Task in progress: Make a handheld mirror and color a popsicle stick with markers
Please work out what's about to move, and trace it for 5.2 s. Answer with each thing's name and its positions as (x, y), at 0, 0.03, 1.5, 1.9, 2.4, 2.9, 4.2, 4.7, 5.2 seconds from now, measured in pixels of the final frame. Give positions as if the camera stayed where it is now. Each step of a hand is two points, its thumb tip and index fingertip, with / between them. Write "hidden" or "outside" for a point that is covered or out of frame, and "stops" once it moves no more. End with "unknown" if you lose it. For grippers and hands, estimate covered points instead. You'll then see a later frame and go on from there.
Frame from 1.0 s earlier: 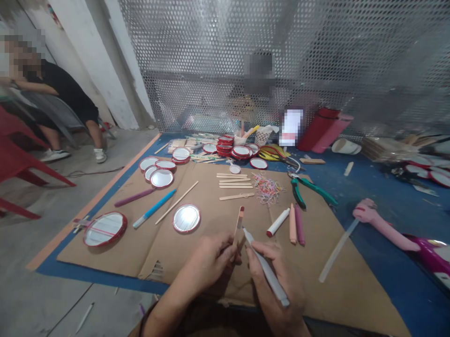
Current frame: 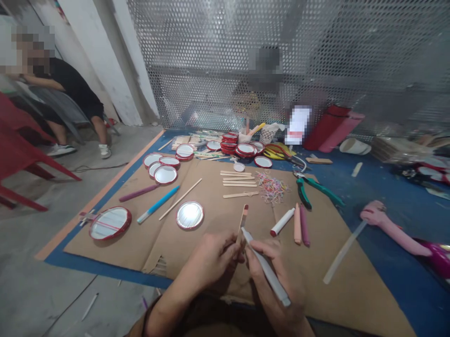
gray marker: (266, 268) (266, 268) hidden hidden hidden hidden (329, 241) stops
purple marker: (304, 226) (304, 226) (304, 226) (297, 230) (295, 228) (294, 227) (264, 267) stops
peach marker: (297, 225) (297, 225) (297, 225) (292, 220) (290, 224) (288, 219) stops
left hand: (239, 244)/(240, 256) (239, 244)/(240, 255) (242, 241)/(238, 251) (243, 239)/(237, 250) (238, 235)/(236, 246) (240, 234)/(237, 243) (238, 242)/(236, 251) stops
right hand: (251, 253)/(249, 246) (251, 253)/(249, 246) (308, 218)/(298, 216) (304, 217)/(296, 215) (291, 214)/(289, 216) (304, 218)/(296, 217) (249, 250)/(248, 238) stops

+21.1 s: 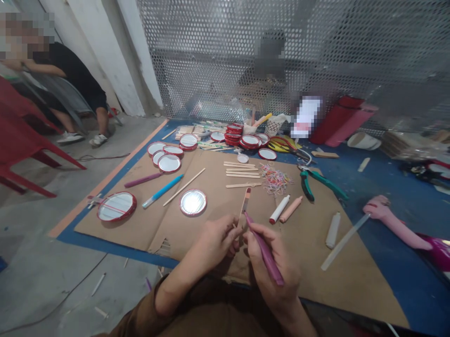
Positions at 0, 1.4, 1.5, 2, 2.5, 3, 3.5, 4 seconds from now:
popsicle stick with colored stripes: (243, 210) (245, 210) (243, 209) (244, 210) (243, 209) (245, 211) (247, 211) (238, 200)
purple marker: (264, 249) (266, 252) (263, 250) (267, 252) (265, 251) (264, 251) (271, 251) (278, 235)
left hand: (240, 229)/(239, 238) (240, 229)/(239, 237) (240, 229)/(238, 238) (240, 229)/(238, 237) (240, 229)/(238, 238) (241, 228)/(240, 238) (244, 225)/(242, 237) (249, 216)/(245, 221)
right hand: (251, 237)/(249, 227) (251, 238)/(250, 229) (252, 238)/(250, 229) (252, 237)/(250, 227) (253, 237)/(250, 228) (251, 237)/(249, 228) (255, 232)/(256, 223) (263, 224)/(261, 215)

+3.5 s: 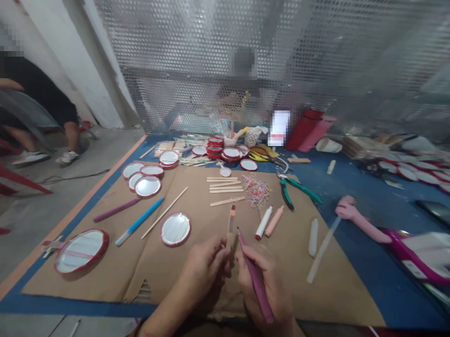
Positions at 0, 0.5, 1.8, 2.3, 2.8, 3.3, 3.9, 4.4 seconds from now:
popsicle stick with colored stripes: (231, 230) (221, 221) (229, 231) stops
purple marker: (255, 277) (259, 263) (256, 278) (256, 276) (251, 274) (259, 279) stops
left hand: (229, 247)/(228, 260) (232, 238)/(230, 241) (228, 252)/(227, 262) stops

